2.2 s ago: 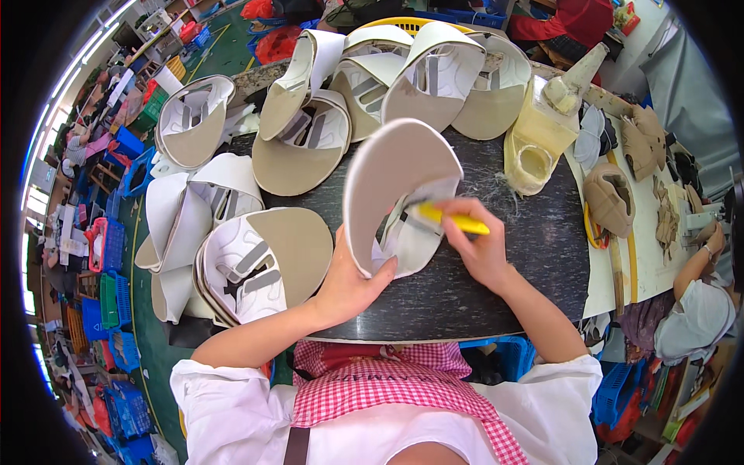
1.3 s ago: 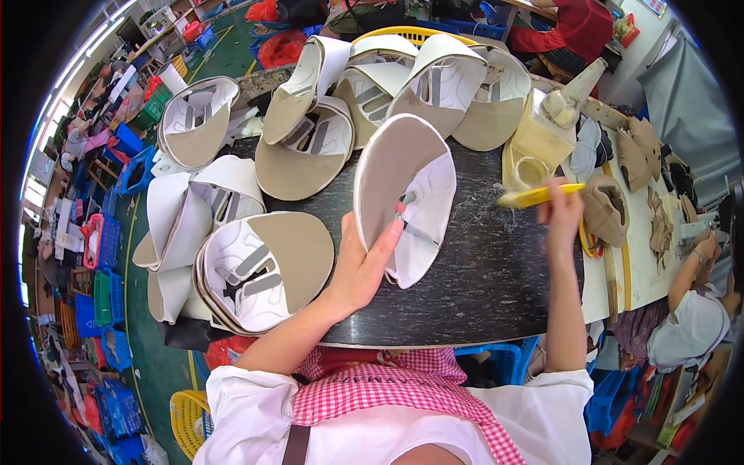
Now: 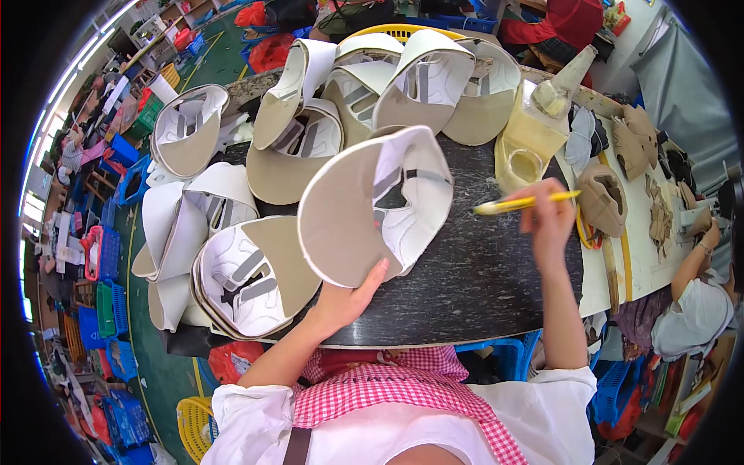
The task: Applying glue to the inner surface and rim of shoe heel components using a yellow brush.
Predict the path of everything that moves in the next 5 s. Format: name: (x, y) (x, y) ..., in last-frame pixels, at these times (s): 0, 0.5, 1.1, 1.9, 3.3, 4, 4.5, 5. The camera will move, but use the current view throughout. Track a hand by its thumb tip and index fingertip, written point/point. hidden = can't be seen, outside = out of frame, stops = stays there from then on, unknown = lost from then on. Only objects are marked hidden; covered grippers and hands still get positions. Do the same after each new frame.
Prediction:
yellow glue brush: (525, 202) (456, 216) (499, 218) (423, 264) (551, 228) (558, 181) (566, 160) (447, 190)
beige and white shoe upper: (372, 206) (407, 227) (377, 236) (368, 239) (242, 116) stops
beige and white shoe upper: (258, 273) (258, 273) (258, 273) (258, 273) (258, 273) (273, 189) (381, 186) (388, 194)
stack of beige and white shoe uppers: (251, 284) (251, 284) (251, 284) (251, 284) (251, 284) (273, 222) (270, 209) (270, 209)
left hand: (385, 261)/(377, 231) (403, 287)/(387, 246) (372, 297)/(367, 266) (364, 300)/(363, 289) (246, 244)/(245, 223) (222, 198)/(229, 172) (329, 163)/(337, 135) (385, 160)/(387, 130)
right hand: (540, 185)/(523, 193) (449, 221)/(452, 219) (503, 205)/(497, 215) (408, 266)/(406, 259) (563, 217)/(551, 219) (547, 176)/(560, 180) (567, 151)/(563, 160) (434, 189)/(438, 188)

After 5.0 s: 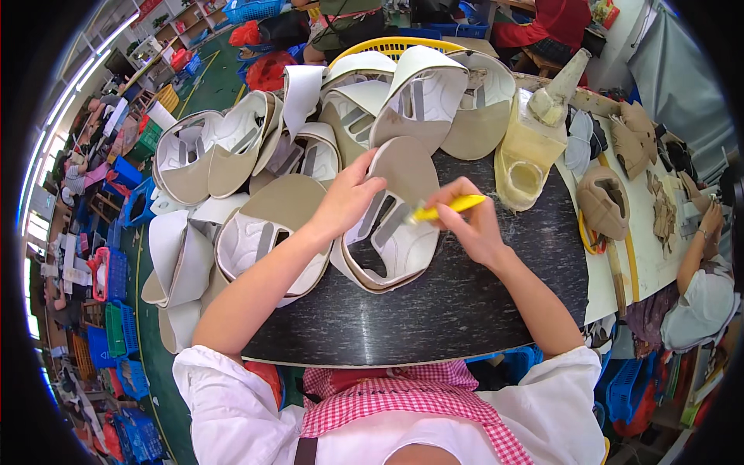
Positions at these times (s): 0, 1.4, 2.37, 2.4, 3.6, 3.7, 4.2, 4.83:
yellow glue brush: (448, 208) (426, 238) (447, 218) (432, 222) (525, 200) (465, 201) (455, 257) (427, 266)
beige and white shoe upper: (389, 215) (395, 229) (410, 205) (408, 204) (404, 208) (404, 200) (393, 234) (370, 261)
left hand: (384, 182)/(385, 151) (421, 183)/(418, 161) (393, 248)/(384, 175) (397, 246)/(387, 175) (388, 245)/(397, 213) (387, 224)/(396, 199) (373, 269)/(374, 240) (330, 314)/(335, 302)
right hand: (434, 208)/(438, 206) (416, 241)/(426, 237) (453, 217)/(452, 214) (426, 228)/(427, 220) (528, 181)/(522, 187) (457, 198)/(457, 194) (447, 257)/(453, 255) (417, 271)/(419, 255)

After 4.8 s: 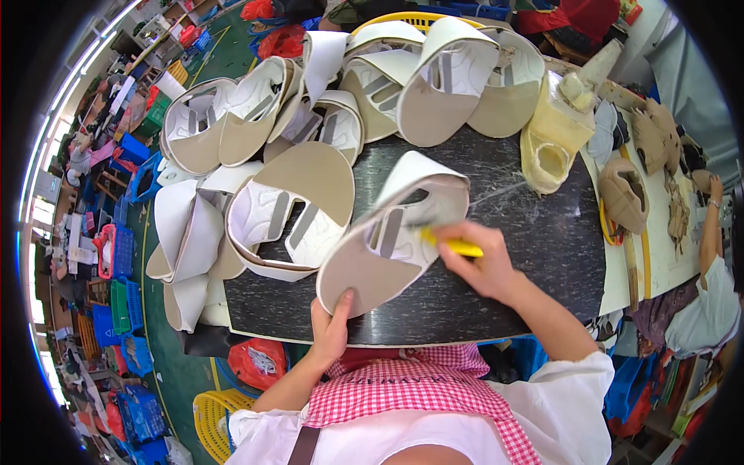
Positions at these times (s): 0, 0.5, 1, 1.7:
yellow glue brush: (451, 243) (416, 254) (422, 271) (565, 196)
beige and white shoe upper: (391, 235) (378, 231) (388, 231) (183, 118)
left hand: (347, 289)/(351, 277) (353, 292)/(356, 283) (356, 293)/(353, 272) (174, 167)/(171, 157)
right hand: (441, 247)/(444, 230) (412, 267)/(410, 254) (418, 276)/(419, 268) (568, 185)/(567, 192)

